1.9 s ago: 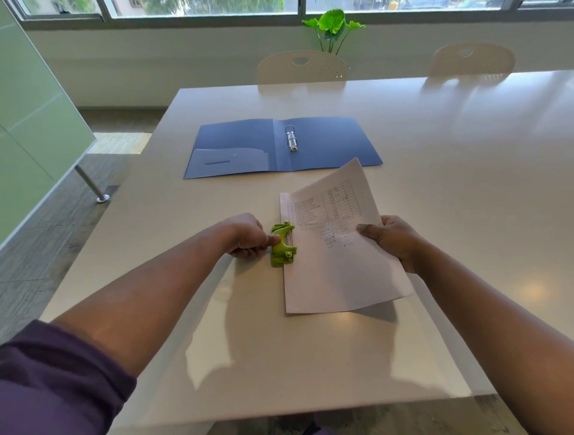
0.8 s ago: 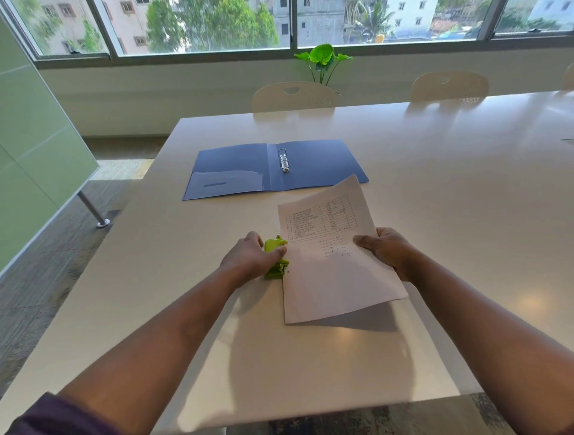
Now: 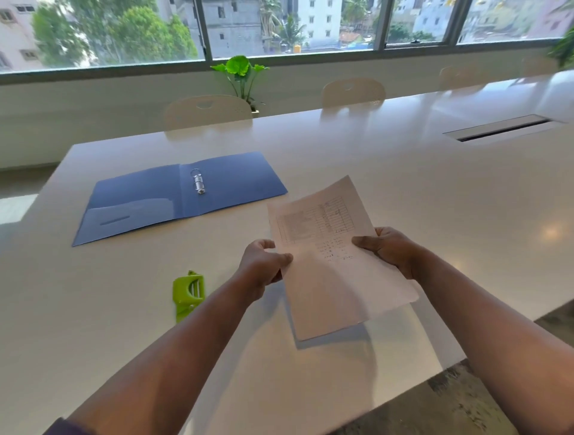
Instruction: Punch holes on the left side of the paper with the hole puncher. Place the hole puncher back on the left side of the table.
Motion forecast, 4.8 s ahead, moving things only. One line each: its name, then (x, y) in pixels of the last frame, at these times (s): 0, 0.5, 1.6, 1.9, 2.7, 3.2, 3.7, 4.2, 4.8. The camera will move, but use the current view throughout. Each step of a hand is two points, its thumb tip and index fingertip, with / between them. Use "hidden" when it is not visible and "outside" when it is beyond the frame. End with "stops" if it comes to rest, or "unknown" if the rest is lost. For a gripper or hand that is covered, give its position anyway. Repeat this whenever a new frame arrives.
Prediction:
green hole puncher: (189, 296) (189, 296) (189, 296) (189, 296) (189, 296) (187, 299) (163, 300) (9, 359) outside
stack of printed paper sheets: (335, 259) (366, 260) (374, 259) (375, 258) (388, 238) stops
left hand: (292, 258)/(276, 246) (335, 249)/(318, 229) (342, 251)/(332, 242) (341, 251)/(332, 243) (253, 256)/(255, 245) (180, 286)/(174, 280) (152, 291)/(159, 288) outside outside
right hand: (355, 242)/(350, 243) (386, 234)/(393, 233) (349, 242)/(348, 225) (349, 242)/(349, 225) (255, 266)/(253, 243) (197, 320)/(200, 264) (168, 324)/(172, 267) outside/(19, 329) outside

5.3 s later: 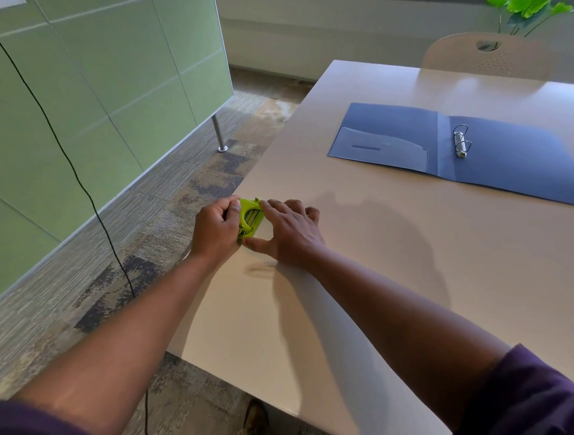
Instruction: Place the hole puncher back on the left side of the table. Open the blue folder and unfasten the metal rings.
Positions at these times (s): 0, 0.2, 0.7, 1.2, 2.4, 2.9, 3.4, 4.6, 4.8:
blue ring binder folder: (446, 146) (446, 146) (446, 146) (446, 146) (450, 147) (451, 165) (448, 207) (434, 265) (435, 271)
left hand: (235, 200)/(240, 200) (233, 201)/(240, 200) (241, 206)/(229, 188) (374, 191)/(376, 173) (456, 169)/(443, 149) (457, 194)/(441, 171) (455, 245)/(438, 211) (446, 327)/(428, 279) (452, 308)/(424, 278)
right hand: (242, 238)/(263, 199) (241, 239)/(262, 198) (257, 232)/(281, 193) (433, 207)/(456, 180) (564, 171)/outside outside (564, 240)/outside (461, 283)/(462, 273) (461, 285)/(461, 280)

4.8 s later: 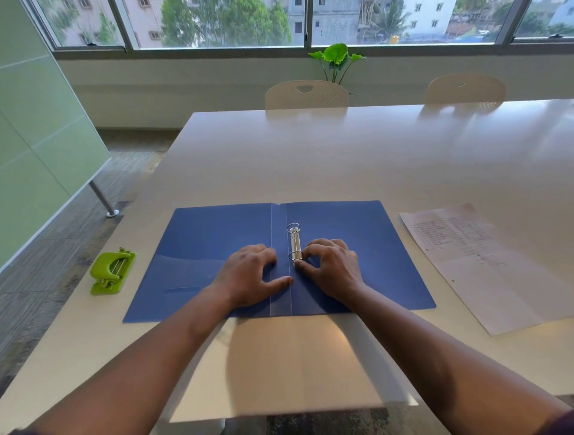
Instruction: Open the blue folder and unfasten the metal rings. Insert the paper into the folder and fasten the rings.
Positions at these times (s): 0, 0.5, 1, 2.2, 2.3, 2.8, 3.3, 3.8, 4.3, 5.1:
stack of printed paper sheets: (484, 263) (484, 263) (484, 263) (484, 263) (484, 263) (484, 263) (484, 263) (484, 263) (443, 279) (443, 274)
left hand: (291, 279)/(275, 265) (295, 256)/(277, 255) (294, 255)/(282, 244) (291, 254)/(289, 232) (292, 254)/(291, 232) (301, 265)/(296, 235) (338, 262)/(328, 225) (448, 260)/(437, 239) (451, 259)/(432, 245) (451, 258)/(434, 243)
right hand: (297, 260)/(301, 257) (298, 254)/(305, 262) (298, 254)/(314, 242) (300, 253)/(316, 236) (300, 253)/(316, 236) (302, 262)/(314, 235) (351, 249)/(346, 237) (473, 242)/(484, 242) (499, 244)/(527, 246) (490, 225)/(502, 242)

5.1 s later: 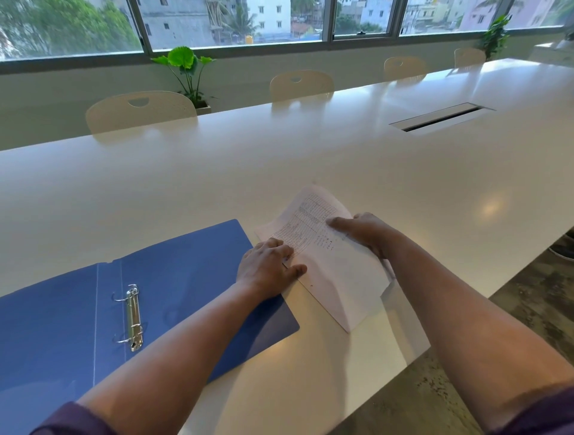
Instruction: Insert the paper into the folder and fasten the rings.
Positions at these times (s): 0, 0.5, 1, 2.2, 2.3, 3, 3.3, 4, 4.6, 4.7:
stack of printed paper sheets: (329, 257) (332, 256) (303, 222) (178, 223) (180, 217) (181, 225) (166, 247) (175, 275) stops
left hand: (305, 264)/(292, 250) (305, 264)/(292, 252) (261, 232)/(221, 220) (126, 251)/(132, 237) (126, 249)/(130, 237) (137, 253)/(142, 241) (128, 275)/(134, 268) (125, 322)/(123, 315) (126, 315)/(122, 312) (130, 316)/(126, 311)
right hand: (327, 221)/(345, 230) (364, 223)/(356, 229) (337, 194)/(331, 197) (217, 231)/(212, 214) (220, 228)/(214, 213) (219, 216)/(214, 212) (206, 227)/(198, 222) (204, 250)/(198, 250) stops

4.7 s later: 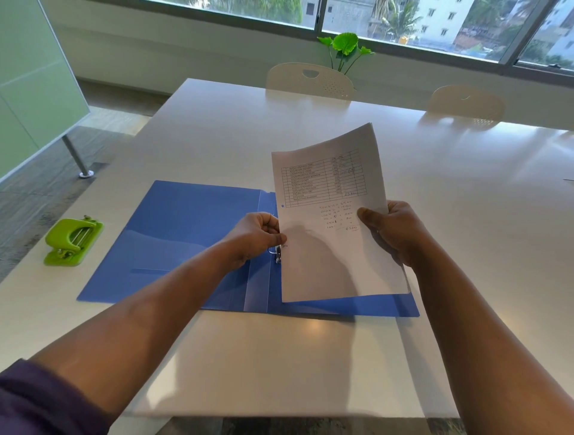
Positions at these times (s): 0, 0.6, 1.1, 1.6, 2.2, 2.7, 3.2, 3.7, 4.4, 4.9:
stack of printed paper sheets: (335, 219) (335, 228) (334, 231) (333, 225) (334, 229) (335, 245) stops
left hand: (286, 237)/(284, 232) (290, 195)/(289, 205) (287, 208)/(287, 215) (280, 206)/(288, 215) (284, 213)/(279, 202) (292, 232)/(287, 209) (286, 262)/(272, 242) (268, 253)/(265, 256) (266, 255)/(270, 249) (281, 253)/(284, 236)
right hand: (361, 212)/(357, 209) (361, 220)/(357, 219) (356, 230)/(353, 223) (357, 220)/(352, 217) (360, 221)/(357, 221) (358, 237)/(372, 223) (294, 254)/(293, 250) (293, 257)/(291, 252) (293, 258)/(292, 256) (291, 256)/(290, 258)

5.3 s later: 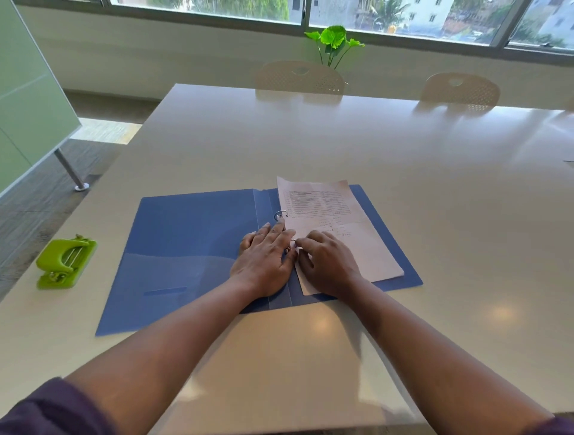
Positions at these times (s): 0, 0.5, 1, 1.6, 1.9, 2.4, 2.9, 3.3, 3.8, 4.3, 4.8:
stack of printed paper sheets: (333, 233) (331, 214) (327, 215) (331, 215) (332, 212) (325, 211) (321, 214) (311, 218) (320, 218) stops
blue ring binder folder: (271, 247) (273, 231) stops
left hand: (296, 245)/(293, 226) (302, 230)/(292, 211) (303, 227)/(292, 209) (304, 229)/(293, 211) (306, 229)/(293, 211) (305, 229)/(293, 211) (226, 186)/(249, 192) (229, 208)/(237, 208) (230, 209)/(236, 210) stops
right hand: (300, 248)/(299, 247) (316, 225)/(320, 232) (369, 226)/(383, 221) (382, 232)/(390, 232) (387, 228)/(391, 231) (363, 211)/(362, 217) (273, 227)/(269, 225) (343, 221)/(348, 213) (377, 241)/(392, 240) (382, 230)/(390, 230) (388, 223)/(392, 228)

